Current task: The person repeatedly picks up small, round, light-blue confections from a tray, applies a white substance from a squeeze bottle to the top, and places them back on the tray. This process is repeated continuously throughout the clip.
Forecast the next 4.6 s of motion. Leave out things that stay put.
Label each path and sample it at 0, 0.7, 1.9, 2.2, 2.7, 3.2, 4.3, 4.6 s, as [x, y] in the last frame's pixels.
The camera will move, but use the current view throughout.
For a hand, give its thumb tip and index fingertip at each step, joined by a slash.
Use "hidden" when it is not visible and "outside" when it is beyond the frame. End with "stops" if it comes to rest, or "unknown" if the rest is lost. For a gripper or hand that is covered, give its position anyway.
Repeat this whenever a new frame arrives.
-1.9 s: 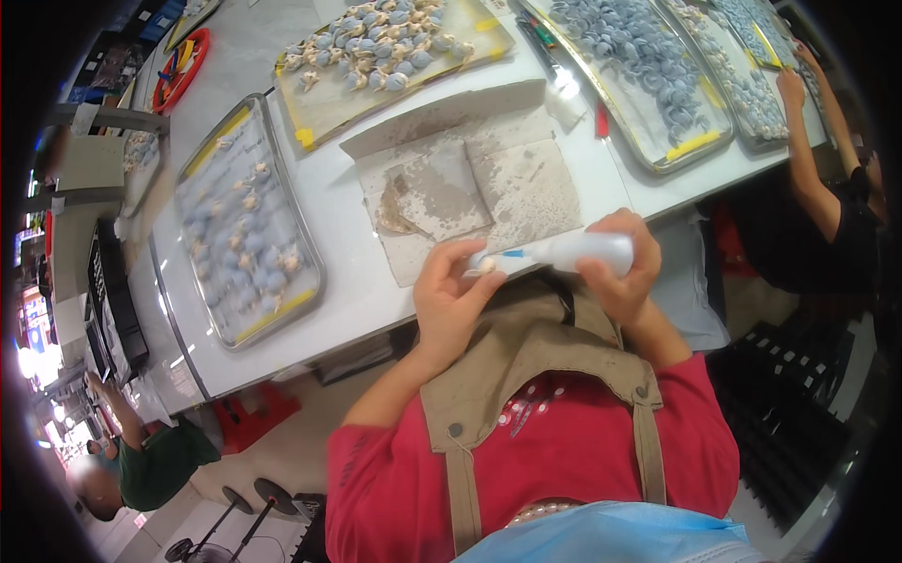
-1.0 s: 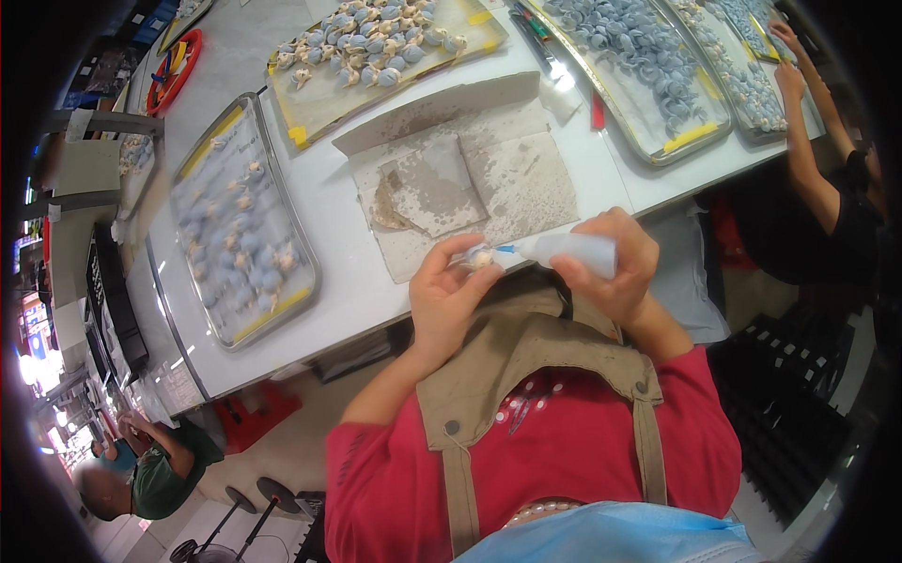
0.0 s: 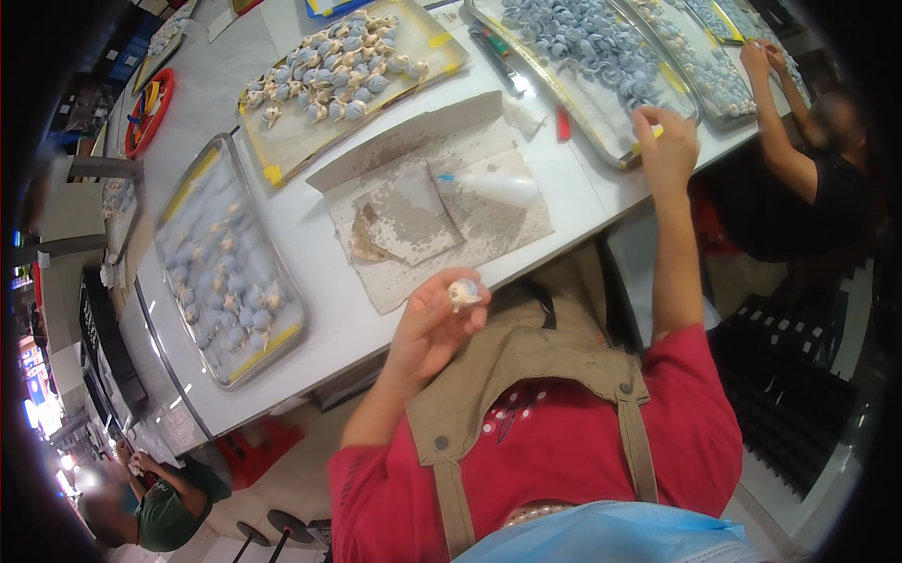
small round blue and cream piece: [464, 293] [478, 289] [471, 262] [473, 268] [476, 267] [478, 278] hidden hidden
left hand: [437, 297]/[470, 276] [460, 295]/[481, 273] [483, 280]/[462, 235] [480, 284]/[468, 242] [482, 283]/[473, 248] [485, 294]/[478, 257] [270, 215]/[257, 210] [319, 107]/[309, 91]
right hand: [635, 115]/[641, 111] [632, 43]/[628, 42] [501, 261]/[494, 251] [499, 277]/[492, 255] [501, 279]/[499, 264] [502, 272]/[492, 253] [538, 187]/[538, 174] [540, 166]/[547, 145]

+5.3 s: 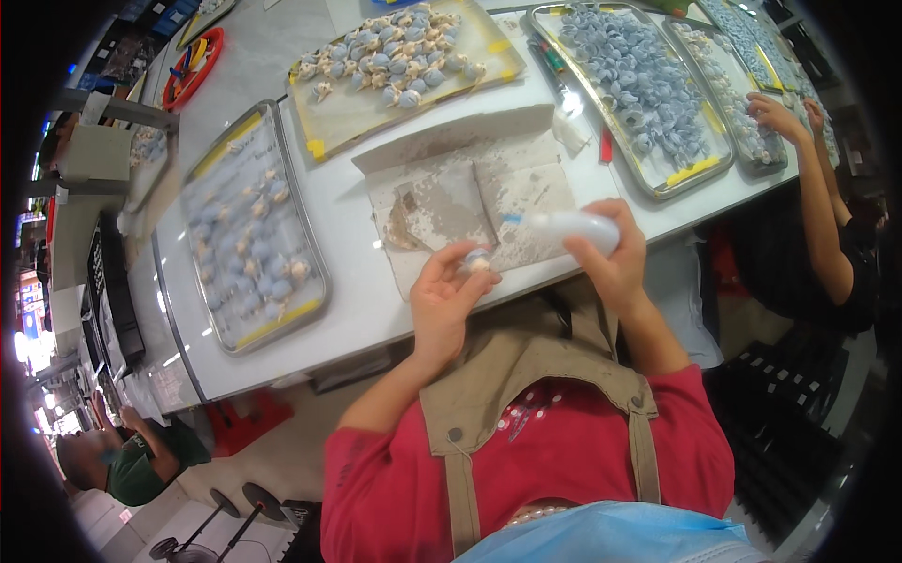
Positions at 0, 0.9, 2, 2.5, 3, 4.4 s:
white squeeze bottle with blue nozzle: [571, 229] [568, 280] [534, 185] stops
small round blue and cream piece: [476, 262] [485, 278] [476, 301] [514, 296] [510, 275] [495, 281]
small light-blue shell cap: hidden hidden hidden hidden [533, 262] [497, 281]
left hand: [484, 275]/[471, 245] [497, 292]/[479, 261] [466, 323]/[472, 280] [512, 309]/[511, 280] [508, 292]/[510, 259] [499, 293]/[498, 264]
right hand: [570, 236]/[583, 216] [557, 287]/[581, 264] [631, 160]/[633, 148] [641, 117]/[638, 98] [546, 268]/[533, 236] [521, 292]/[523, 280]

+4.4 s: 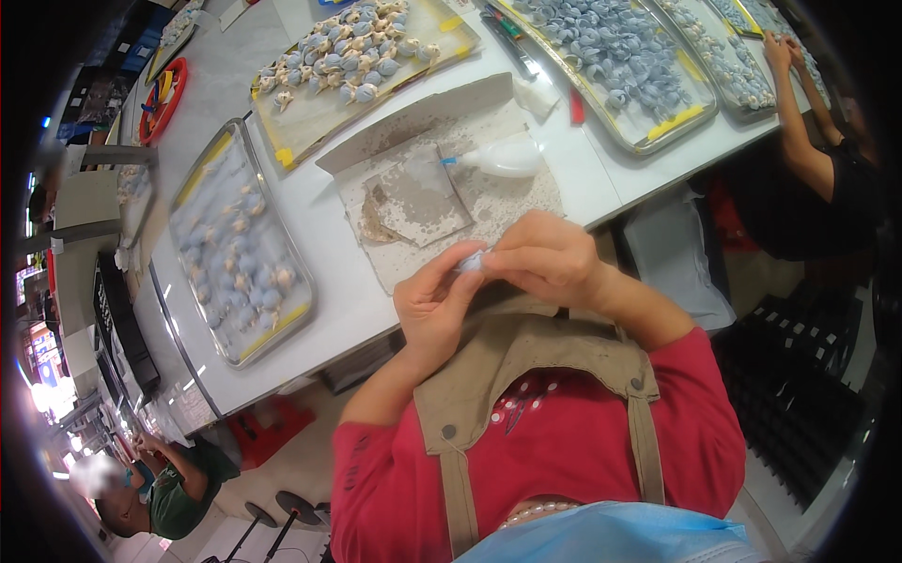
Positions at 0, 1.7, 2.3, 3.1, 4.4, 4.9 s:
white squeeze bottle with blue nozzle: [502, 159] [502, 159] [502, 159] [497, 164] [539, 259] [539, 248]
small round blue and cream piece: hidden hidden hidden [361, 198] [468, 263] [463, 259]
left hand: [478, 274]/[474, 244] [481, 279]/[486, 251] [292, 249]/[275, 240] [369, 204]/[364, 175] [479, 277]/[465, 244] [469, 270]/[458, 242]
right hand: [499, 270]/[497, 257] [494, 279]/[467, 239] [526, 180]/[523, 162] [510, 179]/[517, 144] [533, 265]/[557, 234] [536, 251]/[556, 224]

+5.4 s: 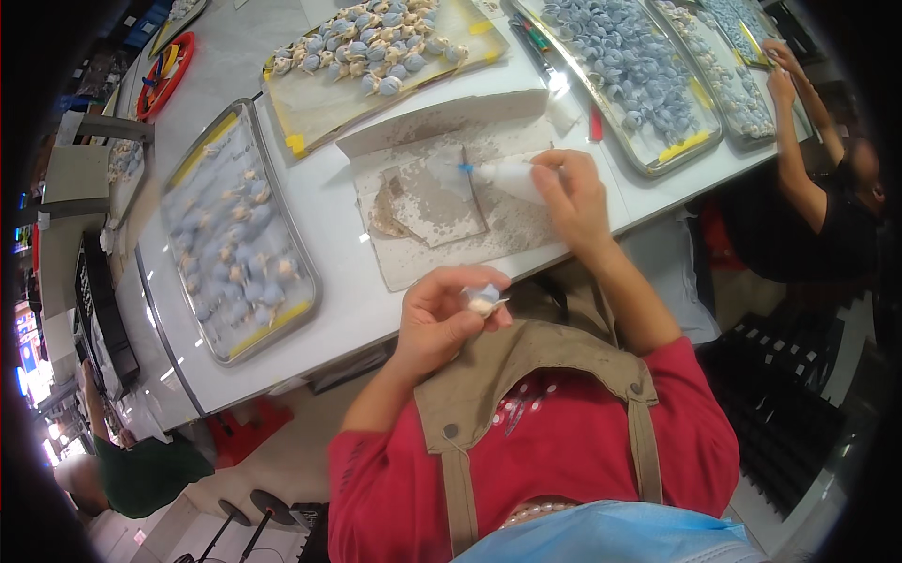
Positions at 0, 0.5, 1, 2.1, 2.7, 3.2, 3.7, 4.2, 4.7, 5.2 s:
white squeeze bottle with blue nozzle: [517, 177] [519, 173] [519, 173] [519, 173] [519, 173] [519, 173] [519, 173] [519, 173] [519, 173] [558, 217]
small round blue and cream piece: [483, 300] [507, 281] [507, 256] [510, 270] [505, 283] [272, 235] hidden hidden hidden hidden
small light-blue shell cap: hidden [635, 113] [535, 257] [512, 271] [507, 285] [274, 234] hidden hidden hidden hidden
small round blue and cream piece: hidden hidden hidden hidden hidden hidden hidden hidden [352, 127] [478, 255]
left hand: [478, 321]/[479, 279] [503, 299]/[503, 263] [505, 270]/[500, 234] [503, 277]/[505, 250] [500, 297]/[507, 275] [271, 241]/[259, 227] [347, 33]/[336, 24] [332, 105]/[321, 88] [345, 142]/[346, 113] [484, 267]/[476, 235]
right hand: [547, 169]/[551, 160] [643, 120]/[641, 99] [541, 263]/[552, 238] [527, 270]/[522, 235] [517, 296]/[499, 258] [544, 183]/[547, 158] [554, 168]/[554, 156] [548, 170]/[546, 159] [541, 166]/[545, 139] [559, 223]/[571, 202]

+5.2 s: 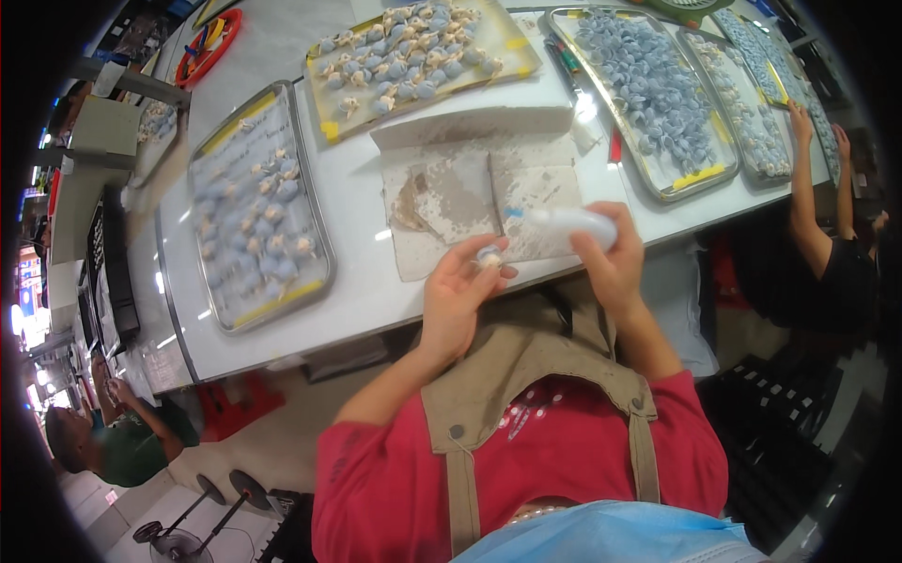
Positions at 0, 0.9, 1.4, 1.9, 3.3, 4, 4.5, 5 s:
white squeeze bottle with blue nozzle: [569, 227] [565, 271] [571, 266] [554, 194] [542, 180] stops
small round blue and cream piece: [489, 258] [487, 266] [488, 263] [483, 264] [503, 262] [502, 270] stops
left hand: [494, 269]/[490, 239] [495, 279]/[486, 247] [490, 273]/[484, 246] [475, 274]/[482, 248] [507, 276]/[507, 242] [505, 284]/[505, 254] stops
right hand: [570, 234]/[583, 216] [552, 277]/[579, 255] [555, 272]/[579, 252] [566, 194]/[574, 186] [523, 279]/[528, 255] [523, 281]/[526, 263] [527, 278]/[527, 265] [519, 286]/[525, 272]

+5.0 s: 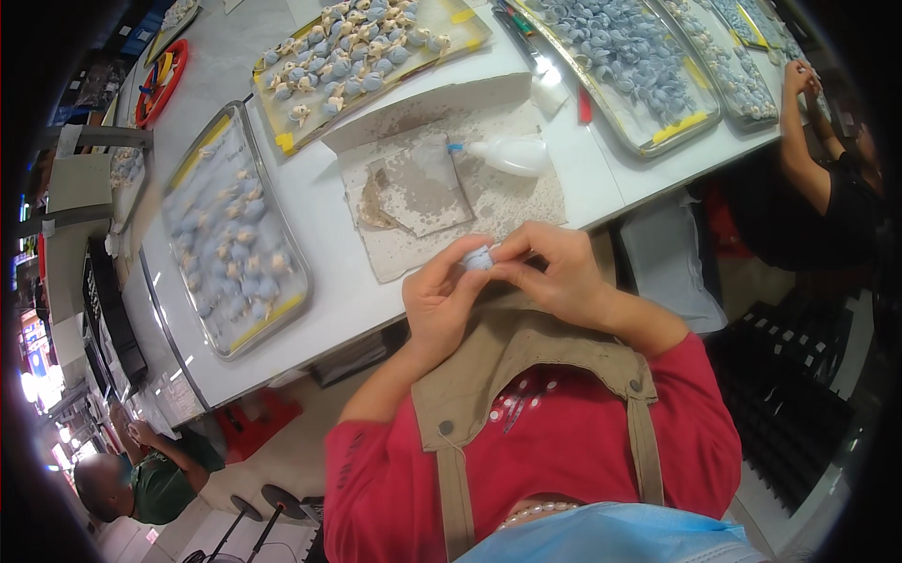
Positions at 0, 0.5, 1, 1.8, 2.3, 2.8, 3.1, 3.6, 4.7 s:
small round blue and cream piece: [476, 259] [485, 266] [489, 280] [487, 271] [487, 268] [482, 273] [486, 280] [492, 276] hidden
small light-blue shell cap: [479, 260] [486, 267] [490, 280] [488, 272] [488, 270] [483, 274] [487, 281] [494, 277] hidden
left hand: [484, 271]/[481, 238] [487, 284]/[489, 247] [492, 292]/[496, 265] [485, 290]/[444, 219] [484, 292]/[471, 234] [494, 294]/[483, 259] [501, 297]/[496, 265] [503, 291]/[501, 261] [350, 160]/[338, 130]
right hand: [499, 270]/[503, 254] [499, 281]/[472, 234] [499, 287]/[477, 254] [500, 288]/[481, 254] [500, 289]/[481, 234] [499, 279]/[469, 236] [502, 279]/[474, 242] [507, 276]/[480, 238] [515, 167]/[524, 139]

